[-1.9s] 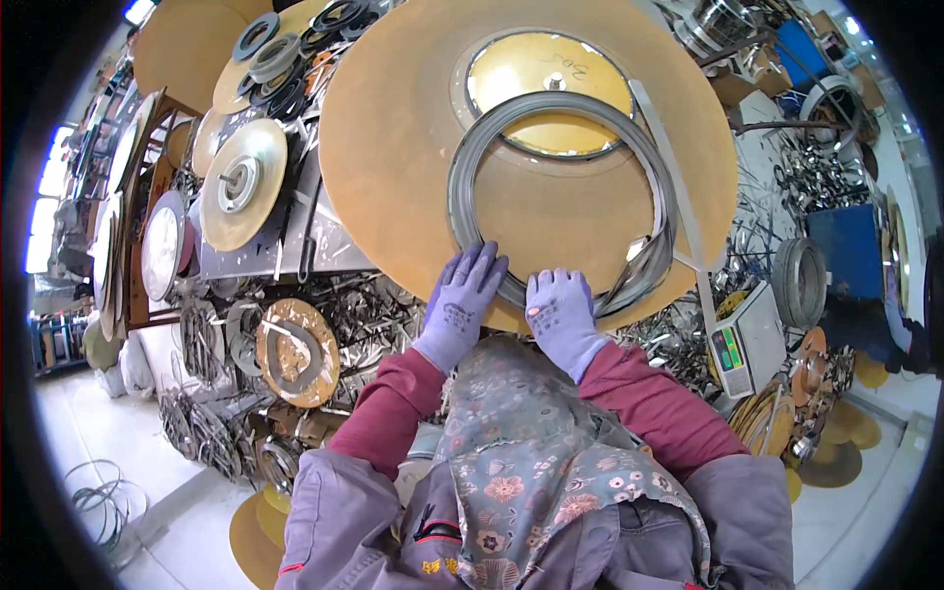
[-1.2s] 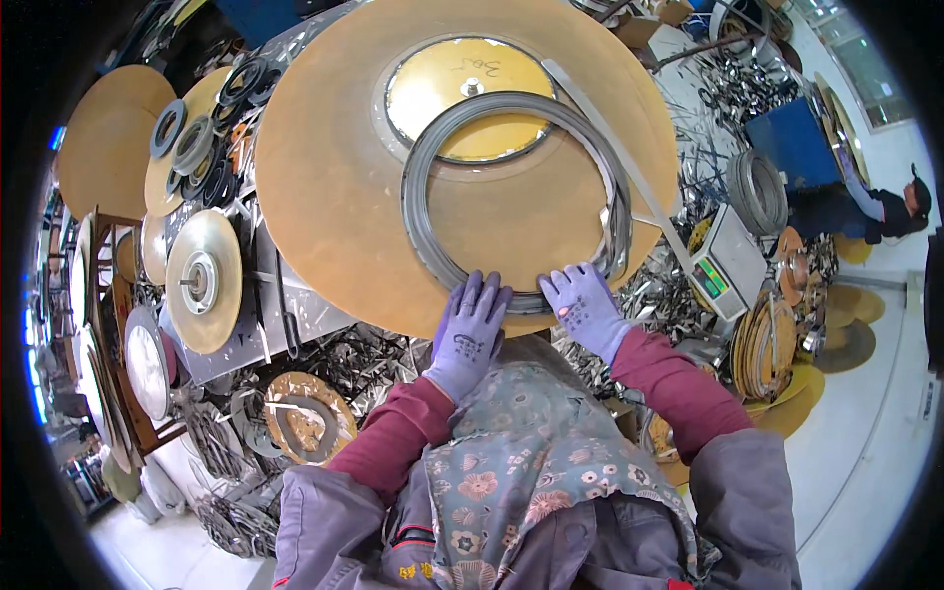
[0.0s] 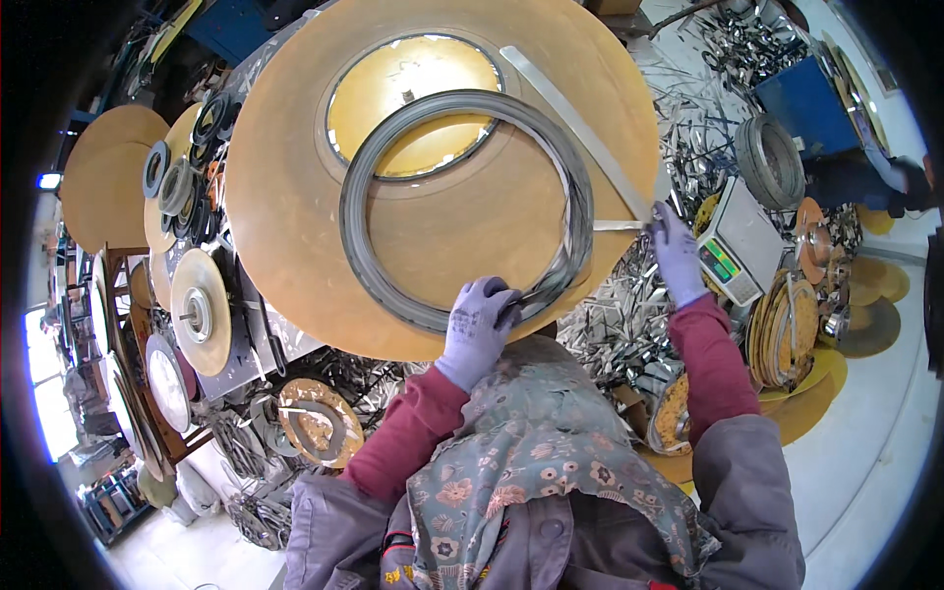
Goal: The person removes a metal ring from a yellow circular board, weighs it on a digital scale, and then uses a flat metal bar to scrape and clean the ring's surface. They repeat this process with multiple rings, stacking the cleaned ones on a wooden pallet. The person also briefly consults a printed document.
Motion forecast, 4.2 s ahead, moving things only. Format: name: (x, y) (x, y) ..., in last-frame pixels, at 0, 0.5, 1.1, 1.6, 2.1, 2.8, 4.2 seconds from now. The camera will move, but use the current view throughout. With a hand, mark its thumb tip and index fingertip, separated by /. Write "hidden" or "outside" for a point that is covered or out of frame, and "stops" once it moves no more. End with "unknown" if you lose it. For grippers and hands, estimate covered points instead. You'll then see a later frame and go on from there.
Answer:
long flat metal bar: (583, 130) (786, 290) (667, 415) (748, 336) (730, 370) (729, 379) (725, 99)
left hand: (513, 312)/(516, 298) (511, 310)/(510, 299) (510, 310)/(513, 299) (519, 309)/(527, 294) (548, 286)/(560, 266) (555, 285)/(558, 272) (569, 259)/(554, 157)
right hand: (656, 225)/(660, 205) (703, 364)/(699, 354) (578, 330)/(582, 320) (598, 265)/(599, 257) (611, 268)/(608, 257) (599, 267)/(598, 257) (578, 143)/(571, 142)

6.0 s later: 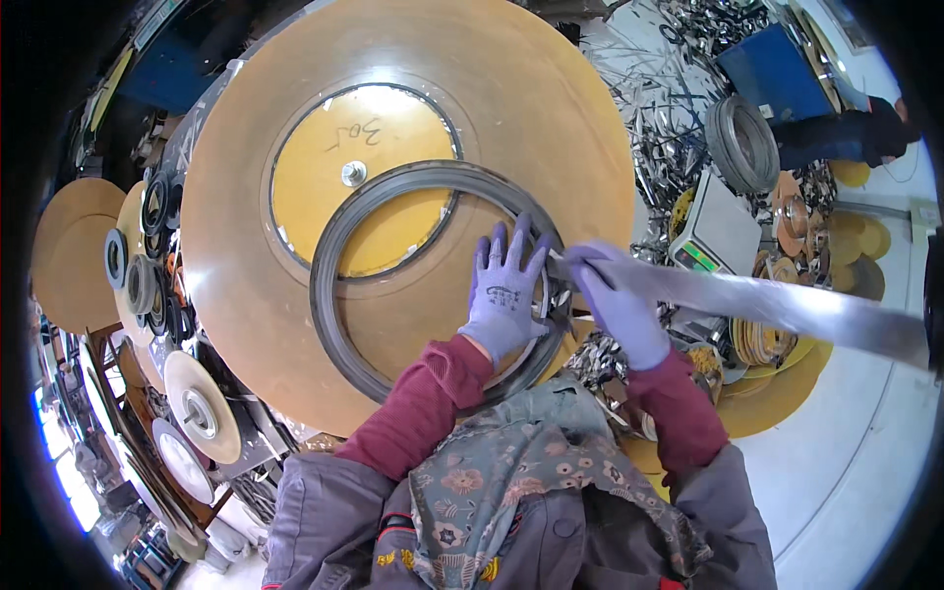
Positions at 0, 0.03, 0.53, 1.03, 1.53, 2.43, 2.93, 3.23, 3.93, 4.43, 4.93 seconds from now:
grey coiled metal ring: (440, 285) (439, 284) (440, 284) (439, 286) (436, 285) (445, 286) (440, 283) (436, 301) (459, 272) (460, 263) (462, 264)
long flat metal bar: (745, 298) (745, 306) (721, 343) (709, 448) (739, 356) (641, 347) (559, 156) (566, 116) stops
left hand: (551, 323)/(537, 235) (552, 323)/(536, 234) (555, 321)/(535, 229) (544, 313)/(535, 237) (548, 314)/(539, 237) (543, 333)/(525, 239) (347, 278)/(308, 254) (340, 324)/(311, 322) (430, 186)/(444, 159) (447, 195)/(463, 176) (438, 186)/(471, 170)
right hand: (588, 267)/(579, 258) (593, 266)/(583, 257) (588, 279)/(580, 267) (571, 330)/(569, 313) (585, 312)/(583, 306) (629, 365)/(632, 349) (593, 272)/(629, 240) (537, 304)/(571, 252) (538, 209)/(544, 192) (534, 215)/(531, 190) (525, 198)/(520, 179)

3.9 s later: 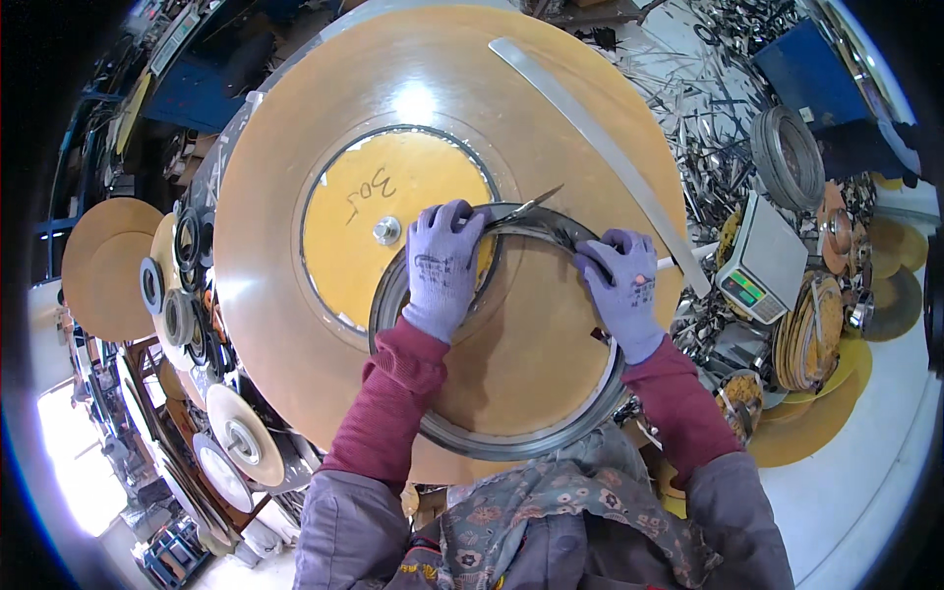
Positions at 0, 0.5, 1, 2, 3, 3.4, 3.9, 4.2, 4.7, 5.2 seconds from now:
grey coiled metal ring: (501, 330) (502, 327) (504, 328) (500, 311) (492, 322) (506, 333) (500, 317) (494, 315) (501, 310) (506, 329)
long flat metal bar: (612, 155) (612, 155) (612, 155) (612, 155) (612, 155) (605, 135) (613, 280) (631, 259) (630, 272) (900, 269)
small metal strip offcut: hidden (534, 244) (534, 244) (534, 244) (534, 244) (534, 244) (534, 244) (534, 244) (534, 244) (497, 286)
left hand: (468, 241)/(482, 212) (486, 252)/(504, 232) (477, 242)/(512, 224) (499, 246)/(532, 233) (516, 249)/(531, 230) (404, 339)/(356, 301) (420, 384)/(376, 367) (407, 376)/(366, 359) (421, 374)/(378, 359) (548, 309)/(513, 264)
right hand: (584, 262)/(590, 244) (579, 269)/(576, 244) (570, 252)/(565, 231) (569, 264)/(563, 242) (565, 244)/(571, 225) (674, 261)/(684, 223) (707, 392)/(708, 364) (722, 369)/(723, 343) (721, 388)/(720, 364) (753, 360)/(752, 332)

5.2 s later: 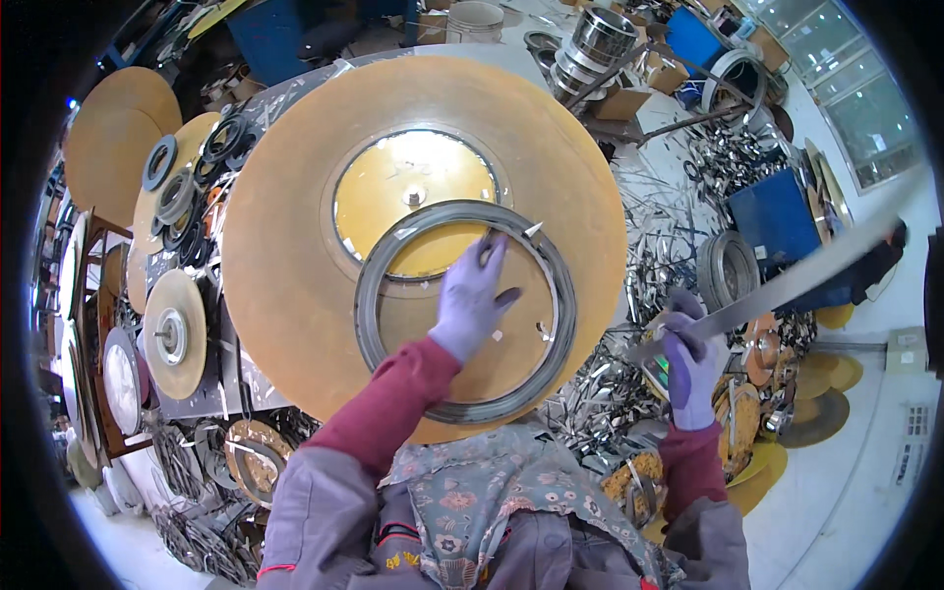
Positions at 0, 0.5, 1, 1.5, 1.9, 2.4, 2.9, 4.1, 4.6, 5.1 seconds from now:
grey coiled metal ring: (465, 311) (465, 311) (471, 309) (471, 309) (468, 312) (468, 311) (468, 311) (512, 336) (704, 292) (765, 303)
long flat metal bar: (789, 283) (707, 304) (681, 236) (702, 188) (678, 224) (691, 275) (715, 285) (569, 181) stops
small metal strip offcut: (488, 248) (360, 205) (368, 159) (368, 159) (368, 159) (368, 159) (368, 159) hidden hidden hidden
left hand: (512, 288)/(501, 241) (339, 197)/(343, 182) (384, 322)/(347, 295) (387, 317)/(352, 291) (380, 310)/(351, 289) (380, 312)/(352, 289) (380, 315)/(352, 293) (417, 311)/(428, 292) (700, 252)/(687, 247) (760, 251)/(756, 260)
right hand: (666, 342)/(665, 323) (616, 281)/(610, 270) (562, 240)/(556, 232) (632, 266)/(624, 255) (567, 212)/(560, 204) (556, 244)/(543, 230) (617, 285)/(613, 281) (587, 397)/(607, 384) (741, 379)/(750, 372) (783, 367)/(792, 369)

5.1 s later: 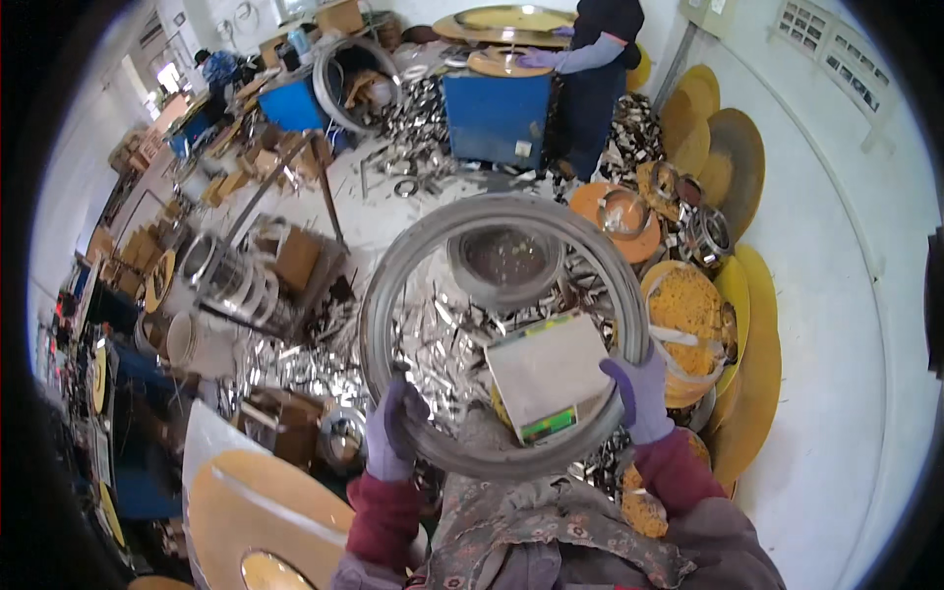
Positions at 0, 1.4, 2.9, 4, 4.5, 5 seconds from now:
grey coiled metal ring: (506, 336) (506, 260) (496, 271) (478, 252) (473, 265) (474, 269)
stack of grey metal rings: (506, 260) (506, 260) (498, 266) (479, 245) (475, 259) (475, 262)
left hand: (394, 387)/(406, 392) (458, 247)/(440, 239) (468, 231)/(471, 237) (433, 226)/(438, 238) (443, 224)/(450, 235) (444, 218)/(455, 234)
right hand: (607, 369)/(625, 338) (534, 294)/(557, 306) (554, 283)/(556, 300) (539, 247)/(539, 253) (539, 296)/(534, 298) (535, 307)/(524, 308)

